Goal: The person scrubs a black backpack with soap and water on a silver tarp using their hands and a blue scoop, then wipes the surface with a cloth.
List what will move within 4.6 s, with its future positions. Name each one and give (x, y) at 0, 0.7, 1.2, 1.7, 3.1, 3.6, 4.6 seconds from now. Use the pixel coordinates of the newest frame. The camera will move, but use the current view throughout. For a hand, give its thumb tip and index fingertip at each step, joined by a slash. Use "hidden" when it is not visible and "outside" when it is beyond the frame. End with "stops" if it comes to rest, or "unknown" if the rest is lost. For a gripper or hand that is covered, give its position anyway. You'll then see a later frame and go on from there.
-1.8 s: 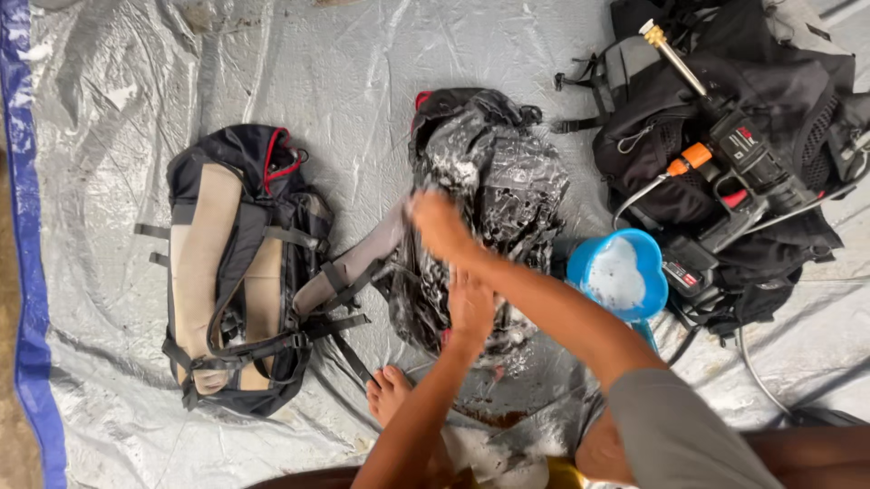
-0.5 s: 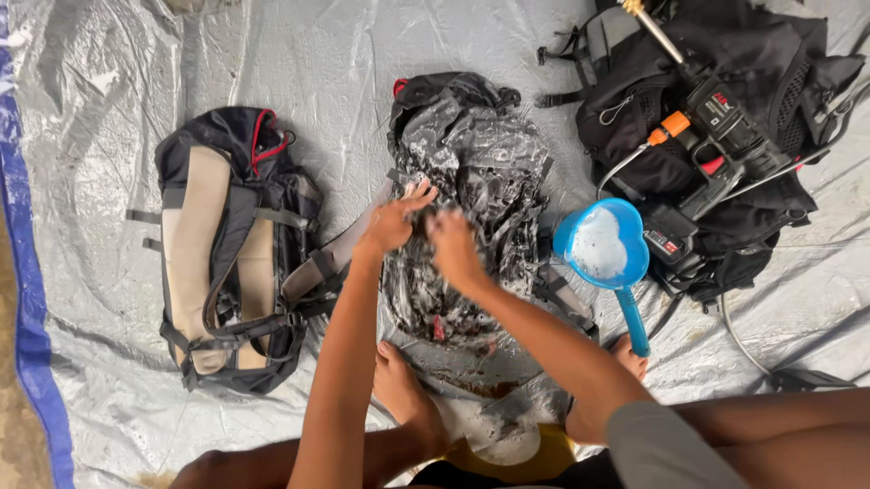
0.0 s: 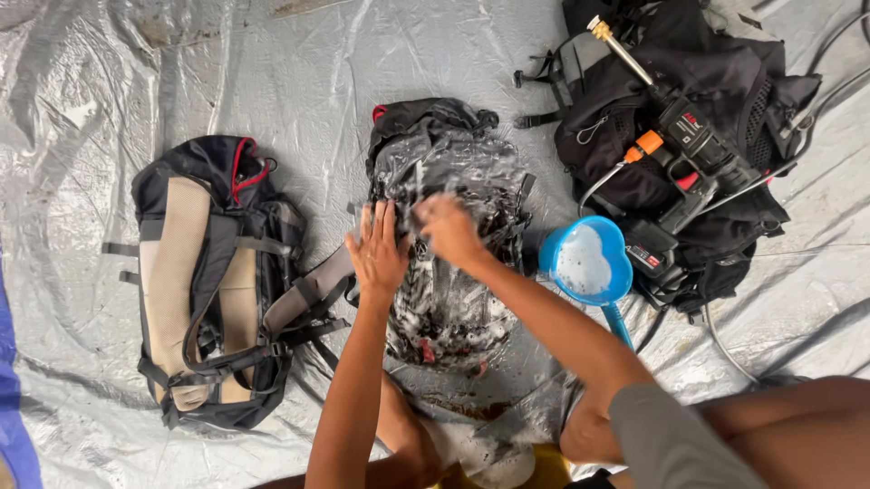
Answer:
small dark scrub brush: (419, 217) (385, 217) hidden hidden (487, 176) (496, 224) hidden
left hand: (410, 236)/(396, 200) (405, 258)/(397, 228) (408, 255)/(394, 223) (412, 255)/(396, 222) (441, 266)/(406, 224) (475, 276)/(445, 225) (479, 284)/(439, 224)
right hand: (418, 224)/(414, 204) (388, 204)/(387, 180) (429, 217)/(418, 202) (509, 206)/(479, 202) (464, 198)/(467, 169) (483, 234)/(492, 208) (494, 261)/(503, 237)

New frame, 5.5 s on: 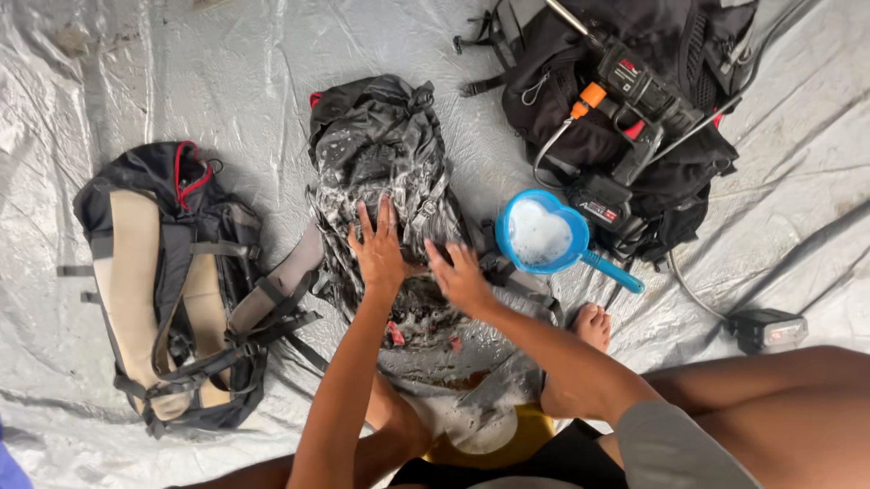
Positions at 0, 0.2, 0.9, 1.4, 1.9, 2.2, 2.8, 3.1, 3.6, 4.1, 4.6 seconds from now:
soapy black backpack: (390, 213) (387, 211) (388, 214) (387, 212) (391, 212) (386, 214) (399, 194) (404, 197) (409, 175) (382, 166) (379, 172)
small dark scrub brush: hidden (459, 197) hidden hidden (398, 187) (402, 207) hidden hidden hidden hidden hidden
left hand: (425, 267)/(391, 203) (429, 275)/(393, 203) (445, 276)/(393, 196) (441, 276)/(394, 204) (435, 286)/(404, 223) (455, 291)/(401, 253) (404, 286)/(423, 238) (398, 269)/(396, 240) (396, 229)/(416, 191) (387, 191)/(349, 157) (421, 259)/(384, 199)
right hand: (422, 243)/(428, 229) (435, 205)/(446, 197) (446, 233)/(448, 213) (418, 232)/(425, 230) (389, 194)/(399, 191) (398, 213)/(395, 199) (454, 212)/(444, 181) (442, 250)/(439, 221) (441, 221)/(464, 172) (386, 302)/(389, 266) (446, 229)/(455, 186)

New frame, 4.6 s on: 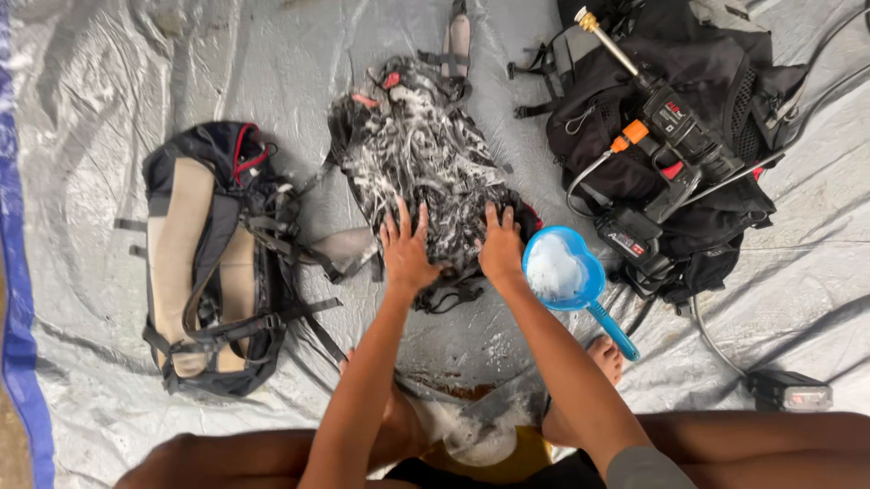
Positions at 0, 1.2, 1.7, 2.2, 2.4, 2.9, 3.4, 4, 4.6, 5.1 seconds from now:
soapy black backpack: (424, 177) (435, 157) (436, 155) (436, 159) (442, 153) (436, 160) (439, 164) stops
small dark scrub brush: hidden hidden (507, 212) (492, 219) (505, 195) (556, 270) (484, 265) (402, 259) (446, 229) (470, 271)
left hand: (450, 265)/(425, 202) (402, 272)/(407, 258) (394, 268)/(402, 258) (427, 271)/(435, 259) (442, 264)/(435, 212) (468, 275)/(470, 247) (494, 280)/(502, 260) (403, 229)/(419, 216) (432, 219)/(438, 189) (437, 221)/(441, 186)
right hand: (477, 240)/(493, 201) (524, 249)/(519, 214) (524, 245)/(513, 222) (493, 259)/(498, 228) (488, 244)/(492, 212) (545, 287)/(577, 275) (553, 264)/(571, 258) (403, 271)/(396, 260) (432, 249)/(423, 224) (455, 283)/(443, 240)

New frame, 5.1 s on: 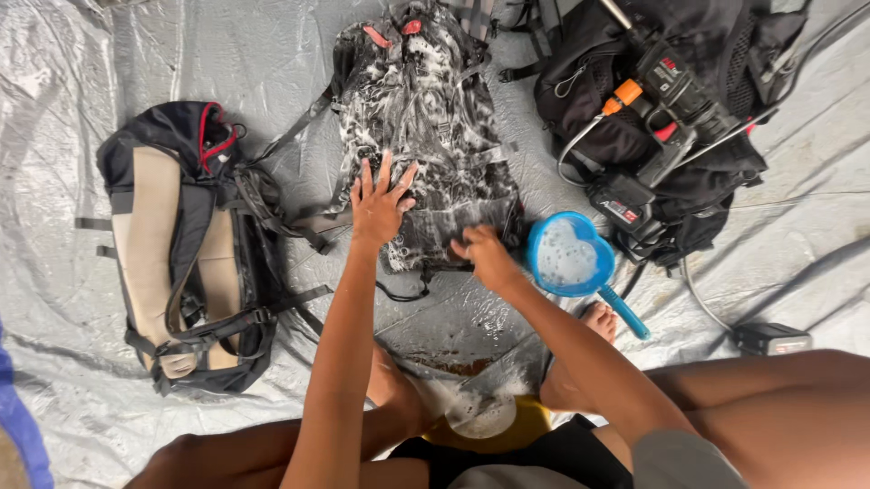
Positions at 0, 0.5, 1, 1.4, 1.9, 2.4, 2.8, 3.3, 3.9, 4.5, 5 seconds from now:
soapy black backpack: (424, 139) (430, 142) (431, 142) (429, 146) (433, 136) (441, 143) (444, 143) (442, 143) (441, 148) (448, 141) (441, 145)
left hand: (424, 197)/(425, 159) (417, 190)/(422, 153) (453, 214)/(443, 166) (403, 277)/(397, 250) (378, 215)/(392, 207) (404, 197)/(400, 181) (389, 173)/(382, 170) (425, 195)/(416, 195) (426, 205)/(423, 186) (417, 171)/(407, 163) (431, 170)/(422, 171)
right hand: (447, 261)/(430, 217) (470, 247)/(464, 243) (466, 251)/(458, 239) (480, 277)/(463, 245) (519, 214)/(514, 192) (482, 202)/(492, 167) (515, 156)/(533, 150) (489, 179)/(508, 165) (479, 210)/(477, 170) (511, 182)/(537, 159) (533, 260)/(557, 263)

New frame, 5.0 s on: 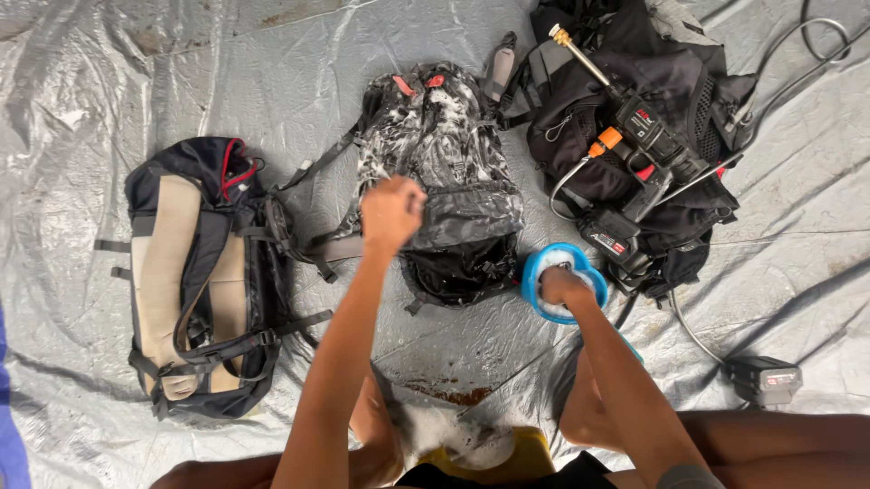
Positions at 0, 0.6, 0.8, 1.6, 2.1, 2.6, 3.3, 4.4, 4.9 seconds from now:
small dark scrub brush: hidden (401, 233) (406, 185) (448, 191) (436, 228) (472, 212) (446, 177) (504, 172) (447, 207)
left hand: (432, 205)/(424, 206) (458, 298)/(421, 252) (459, 306)/(426, 251) (440, 310)/(432, 251) (419, 251)/(419, 220) (418, 254)/(431, 206) (419, 253)/(426, 212) stops
right hand: (526, 294)/(548, 298) (407, 248)/(384, 219) (395, 211)/(368, 193) (441, 221)/(413, 206) (445, 208)/(452, 199) (478, 196)/(491, 181) (436, 185)/(432, 161) (484, 171)/(494, 156) (448, 198)/(443, 180)

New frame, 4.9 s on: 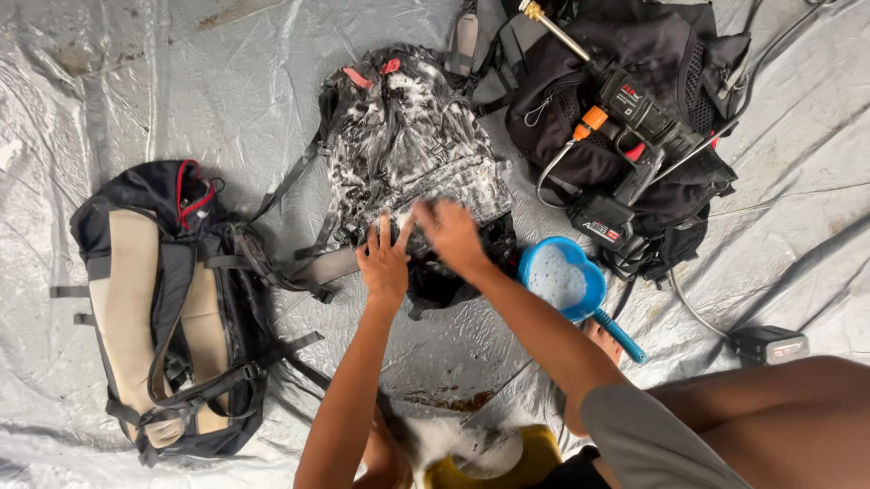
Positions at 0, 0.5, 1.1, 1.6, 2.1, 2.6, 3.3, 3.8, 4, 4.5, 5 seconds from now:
soapy black backpack: (417, 177) (412, 174) (419, 172) (427, 220) (425, 231) (436, 264) (433, 238) (428, 228) (431, 232) (430, 247) (432, 242)
small dark scrub brush: (430, 215) (439, 237) (450, 264) (430, 332) (467, 351) (499, 313) (490, 242) (458, 268) (459, 272) (469, 277) (545, 265)
left hand: (412, 263)/(412, 220) (411, 260)/(413, 218) (415, 258)/(417, 219) (407, 297)/(416, 274) (471, 386)/(446, 360) (449, 369)/(440, 344) (401, 264)/(409, 255) (408, 299)/(379, 327) (422, 308)/(399, 322) (423, 309)/(409, 301) (443, 307)/(422, 279)
right hand: (430, 205)/(421, 187) (471, 203)/(478, 188) (447, 272)/(443, 249) (439, 362)/(418, 335) (491, 391)/(459, 351) (505, 363)/(484, 317) (466, 265)/(495, 238) (445, 296)/(466, 268) (442, 299)/(463, 271) (457, 301)/(476, 266) (532, 276)/(555, 267)

